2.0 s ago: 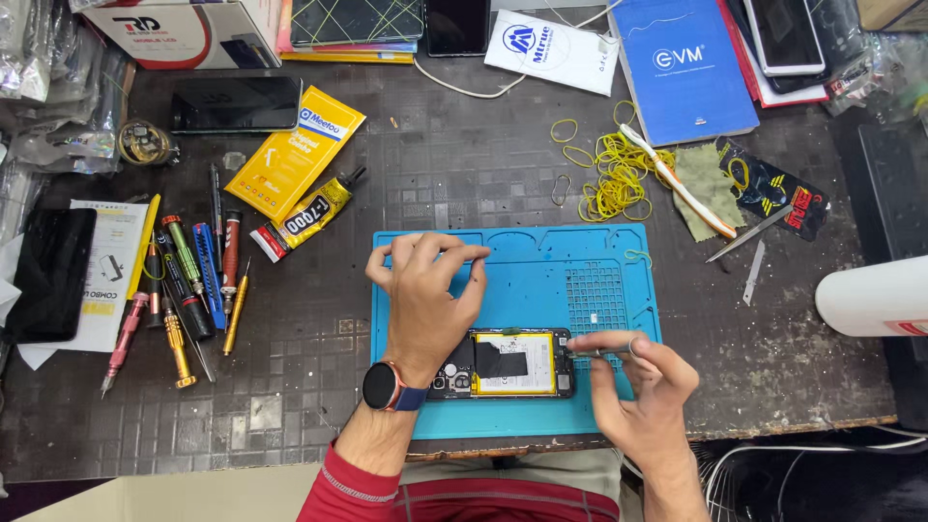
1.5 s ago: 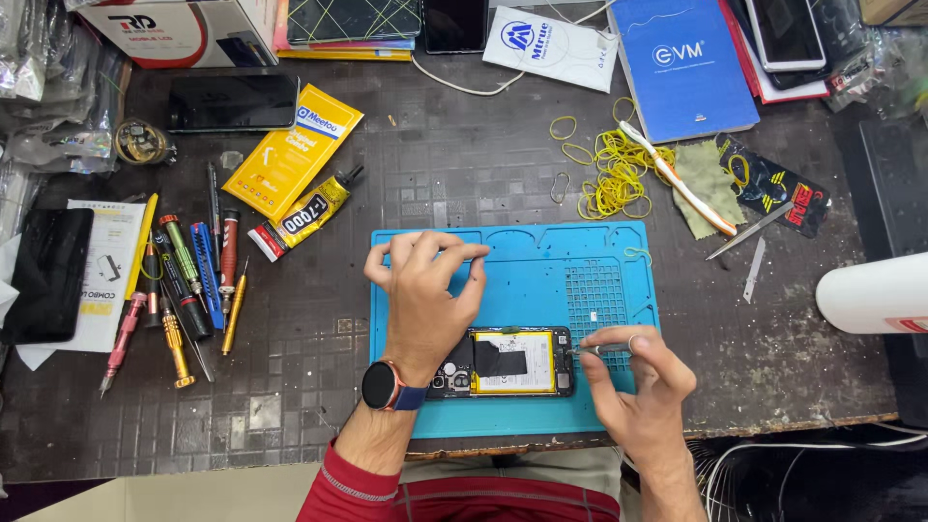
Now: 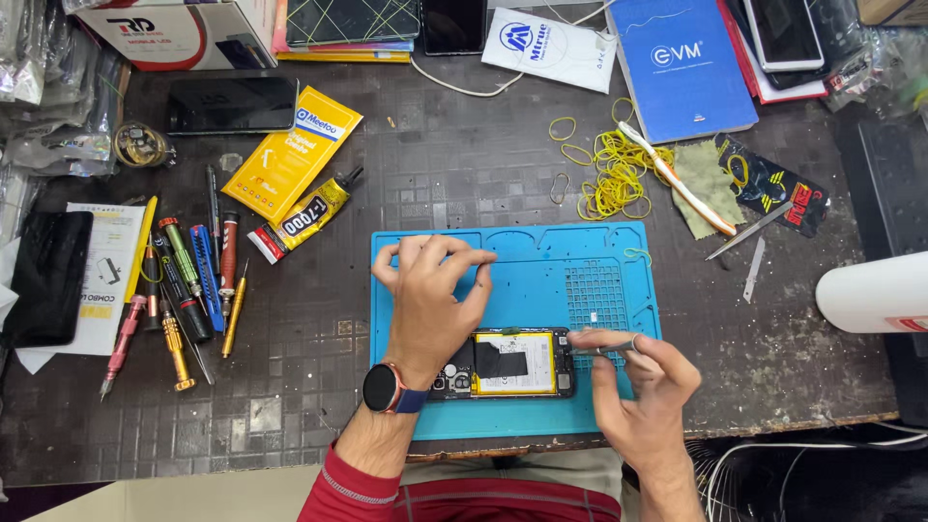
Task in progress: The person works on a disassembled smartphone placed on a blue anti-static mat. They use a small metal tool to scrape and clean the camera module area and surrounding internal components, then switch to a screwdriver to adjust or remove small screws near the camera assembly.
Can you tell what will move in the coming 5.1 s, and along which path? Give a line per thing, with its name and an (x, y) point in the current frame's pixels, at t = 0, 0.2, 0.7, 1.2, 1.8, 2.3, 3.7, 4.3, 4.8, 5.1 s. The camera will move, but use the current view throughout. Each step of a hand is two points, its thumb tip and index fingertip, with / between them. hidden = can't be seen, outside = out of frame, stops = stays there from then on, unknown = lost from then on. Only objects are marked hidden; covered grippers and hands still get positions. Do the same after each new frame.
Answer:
small gray metal precision screwdriver: (608, 348) (607, 347) (625, 333) (616, 326) (596, 327) (595, 327) (602, 319) (603, 323) stops
left hand: (488, 272)/(492, 264) (490, 275)/(494, 267) (542, 360)/(534, 334) (539, 355)/(531, 334) (535, 355)/(530, 334) (535, 356)/(532, 334) (532, 350)/(529, 333) stops
right hand: (590, 359)/(637, 339) (589, 357)/(645, 336) (603, 340)/(673, 320) (596, 334)/(660, 313) (583, 337)/(621, 314) (582, 337)/(617, 313) (588, 333)/(632, 304) (585, 336)/(628, 306) (588, 336)/(637, 303) (591, 336)/(643, 306)

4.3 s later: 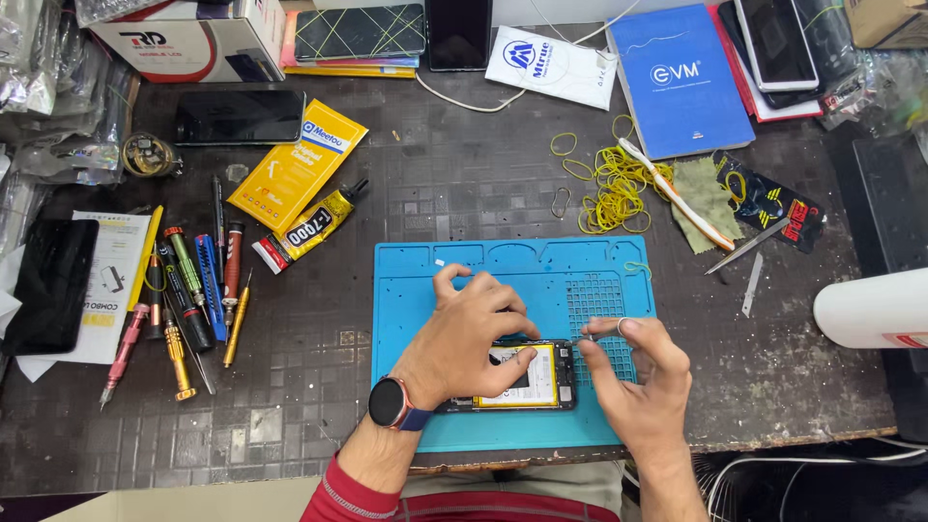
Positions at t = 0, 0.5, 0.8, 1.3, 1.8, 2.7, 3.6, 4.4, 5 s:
right hand: (583, 348)/(625, 319) (586, 349)/(633, 315) (589, 348)/(639, 318) (584, 345)/(634, 316) (587, 347)/(638, 320) (582, 346)/(637, 316) (570, 353)/(607, 325) (573, 344)/(614, 314) (575, 342)/(615, 315)

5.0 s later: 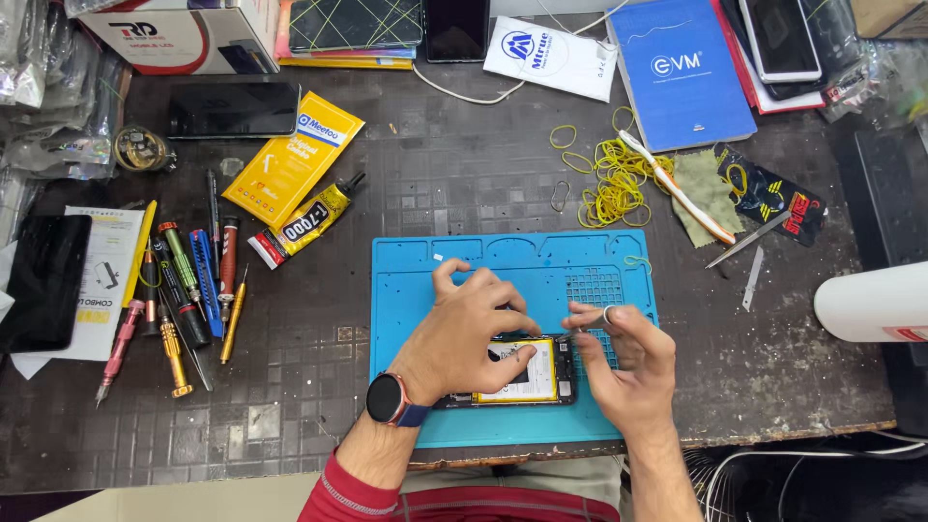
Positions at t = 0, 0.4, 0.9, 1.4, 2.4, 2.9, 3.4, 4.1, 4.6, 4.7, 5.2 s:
small gray metal precision screwdriver: (590, 325) (596, 324) (595, 329) (597, 325) (599, 324) (595, 325) (596, 325) (641, 355) (626, 387) (626, 388) (602, 406)
left hand: (531, 356)/(530, 341) (530, 357)/(529, 341) (531, 357)/(530, 341) (531, 357)/(530, 341) (530, 355)/(531, 339) (530, 357)/(530, 340) (531, 358)/(530, 341) (531, 341)/(525, 336) (468, 259)/(467, 253) stops
right hand: (575, 337)/(615, 309) (582, 337)/(627, 305) (573, 343)/(623, 318) (583, 340)/(626, 310) (582, 338)/(627, 310) (570, 342)/(621, 315) (580, 340)/(626, 309) (605, 365)/(687, 345) (605, 397)/(677, 371) (605, 397)/(676, 373) (586, 412)/(622, 401)

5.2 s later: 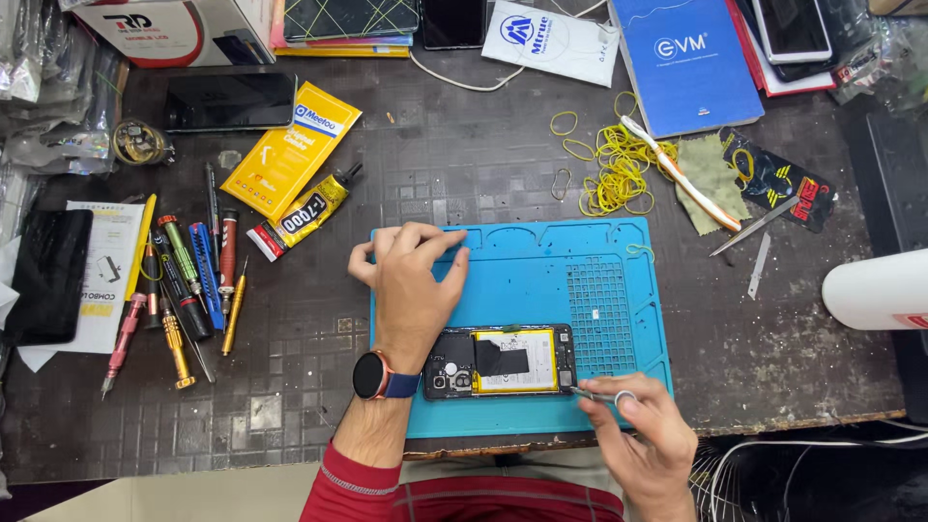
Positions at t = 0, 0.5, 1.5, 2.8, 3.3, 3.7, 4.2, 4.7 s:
left hand: (465, 253)/(462, 241) (469, 256)/(467, 244) (475, 260)/(472, 253) (475, 260)/(473, 255) (476, 262)/(474, 256) (477, 261)/(474, 255) (476, 260)/(474, 257) (482, 273)/(485, 263)
right hand: (586, 404)/(621, 392) (580, 411)/(607, 396) (585, 401)/(640, 394) (588, 403)/(644, 390) (582, 400)/(645, 389) (587, 398)/(644, 381) (583, 405)/(637, 396) (593, 395)/(655, 377)

